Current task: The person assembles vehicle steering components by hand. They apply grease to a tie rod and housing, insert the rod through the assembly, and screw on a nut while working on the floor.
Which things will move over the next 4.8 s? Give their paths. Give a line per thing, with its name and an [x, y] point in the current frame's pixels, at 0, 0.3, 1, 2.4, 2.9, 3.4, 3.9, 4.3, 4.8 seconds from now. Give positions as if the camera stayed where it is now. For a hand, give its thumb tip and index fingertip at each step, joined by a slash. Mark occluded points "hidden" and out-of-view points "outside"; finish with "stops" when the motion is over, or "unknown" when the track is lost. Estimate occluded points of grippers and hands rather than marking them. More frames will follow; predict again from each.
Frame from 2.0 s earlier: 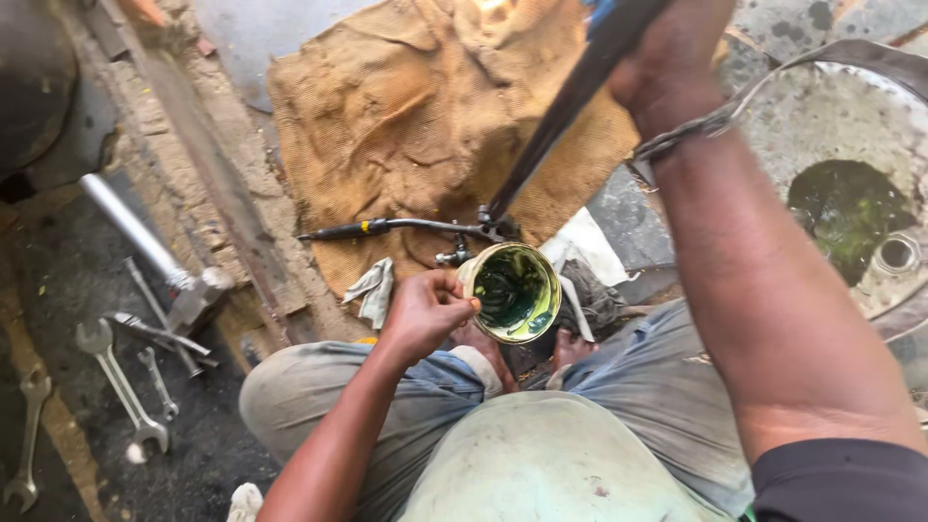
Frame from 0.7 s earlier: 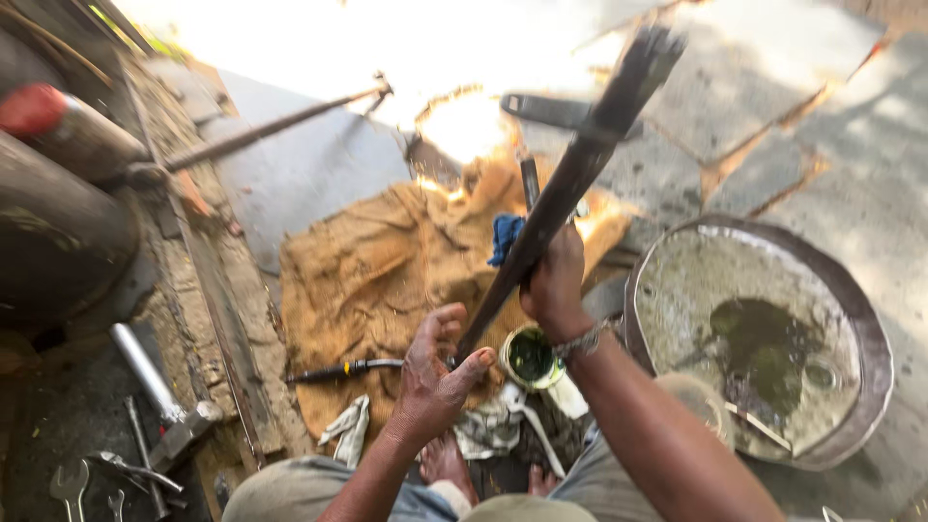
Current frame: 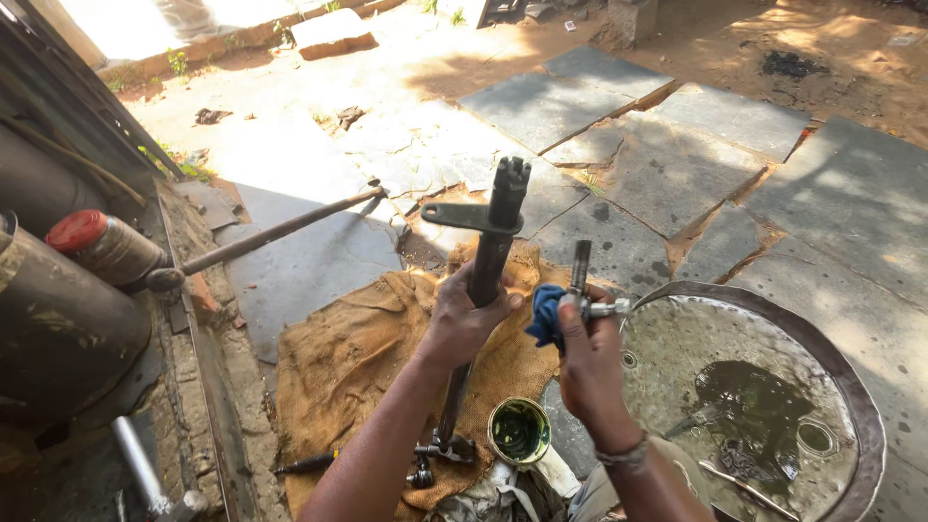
long black tie rod with bracket: [481, 290] [486, 304] [476, 279] [479, 275] [485, 272] stops
threaded ball joint rod end: [583, 297] [518, 296] [507, 309] [473, 297] stops
blue rag: [545, 315] [545, 325] [545, 350] outside [453, 519] stops
left hand: [522, 300]/[512, 282] [530, 324]/[512, 277] [517, 328]/[473, 268] [482, 277]/[488, 279] [488, 280]/[495, 273] [486, 277]/[493, 278] [477, 265]/[493, 270] stops
right hand: [562, 308]/[561, 296] [517, 319]/[529, 287] [558, 296]/[556, 289] outside/[493, 509] [566, 435]/[544, 428] [553, 445]/[541, 443] [519, 356]/[529, 288] [514, 348]/[516, 292] [516, 344]/[516, 296]

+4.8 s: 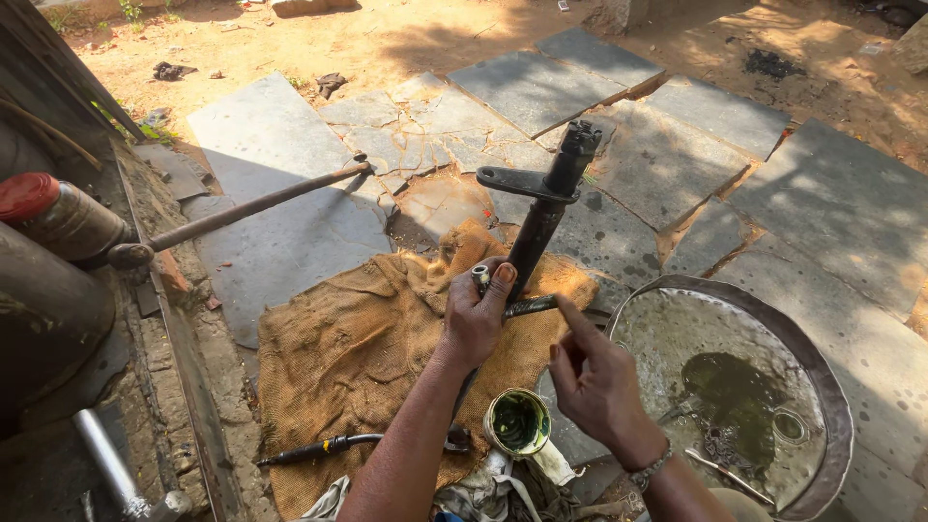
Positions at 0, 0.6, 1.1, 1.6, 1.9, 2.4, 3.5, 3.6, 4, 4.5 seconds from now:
right hand: [551, 350]/[552, 298] [524, 368]/[541, 308] [533, 343]/[544, 285] [565, 328]/[551, 291] [566, 326]/[546, 299] [613, 338]/[565, 302] [582, 332]/[546, 306] [579, 334]/[543, 310] [561, 355]/[536, 298] [576, 327]/[553, 276]

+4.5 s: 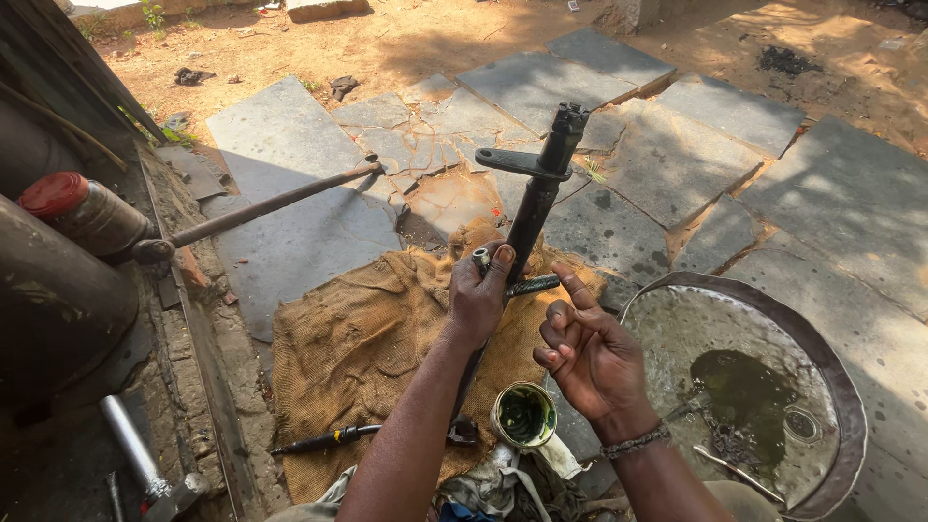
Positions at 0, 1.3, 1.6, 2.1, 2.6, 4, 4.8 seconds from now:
right hand: [574, 314]/[555, 267] [548, 344]/[544, 291] [580, 333]/[538, 295] [589, 299]/[554, 284] [603, 285]/[558, 264] [524, 336]/[527, 278] [522, 339]/[531, 278]

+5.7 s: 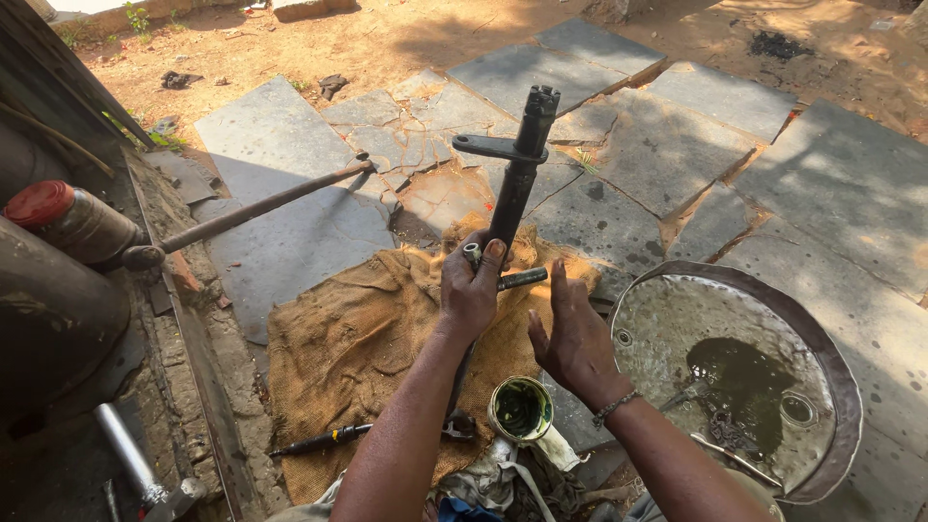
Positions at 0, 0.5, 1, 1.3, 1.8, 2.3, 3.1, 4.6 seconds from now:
right hand: [529, 319]/[555, 260] [535, 313]/[524, 273] [579, 311]/[540, 294] [609, 309]/[556, 280] [580, 296]/[533, 291] [558, 318]/[559, 269] [523, 328]/[523, 273] [544, 322]/[539, 288]

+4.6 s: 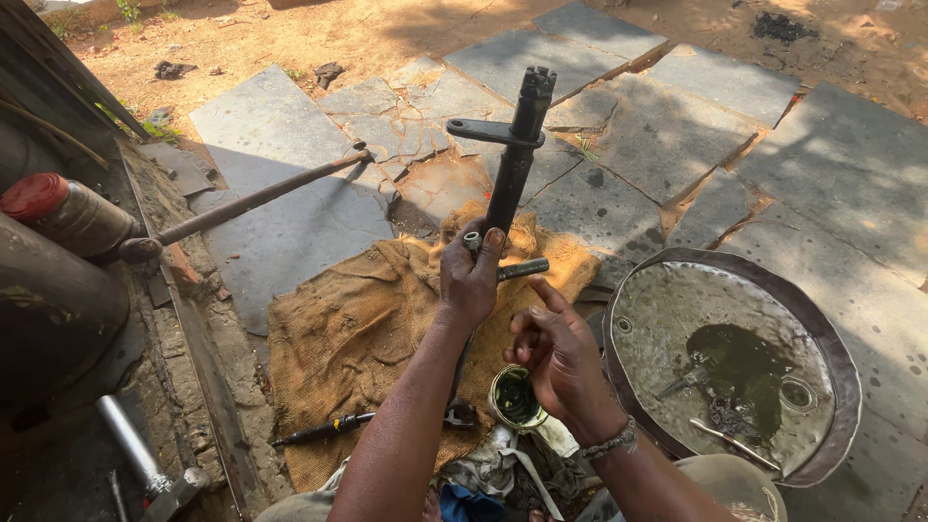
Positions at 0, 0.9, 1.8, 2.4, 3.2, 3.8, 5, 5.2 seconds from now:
long black tie rod with bracket: [497, 223] [498, 225] [500, 232] [509, 244] stops
threaded ball joint rod end: [497, 268] [496, 269] [589, 228] outside outside outside outside outside
left hand: [499, 230]/[503, 227] [496, 233]/[503, 227] [499, 239]/[500, 247] [510, 263]/[507, 262] stops
right hand: [541, 308]/[536, 275] [516, 297]/[518, 253] [579, 243]/[584, 221] [609, 10]/outside [619, 24]/outside [615, 19]/[624, 2] outside outside

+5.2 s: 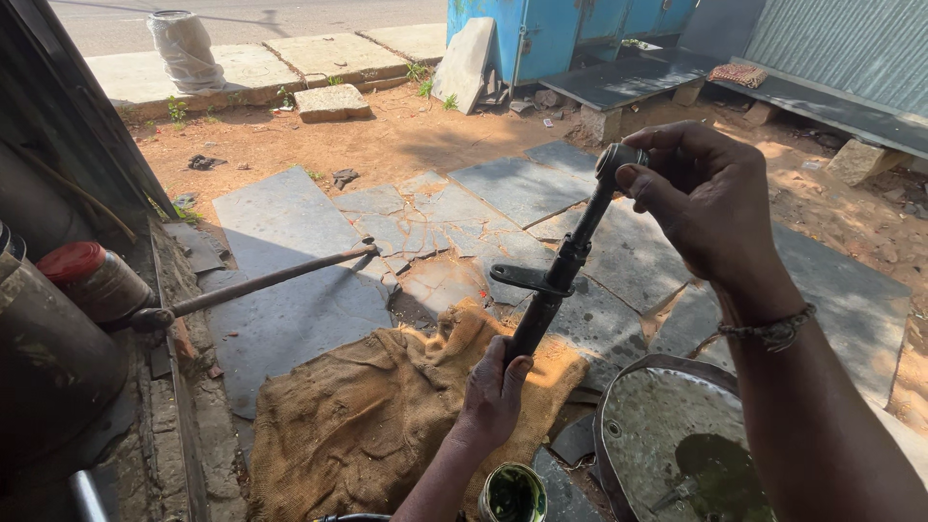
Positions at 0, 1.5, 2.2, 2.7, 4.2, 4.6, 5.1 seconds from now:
right hand: [626, 173]/[629, 142] [624, 189]/[612, 144] [615, 182]/[616, 154] [619, 188]/[617, 161] [629, 182]/[604, 137] [628, 183]/[608, 139] [609, 179]/[640, 178]

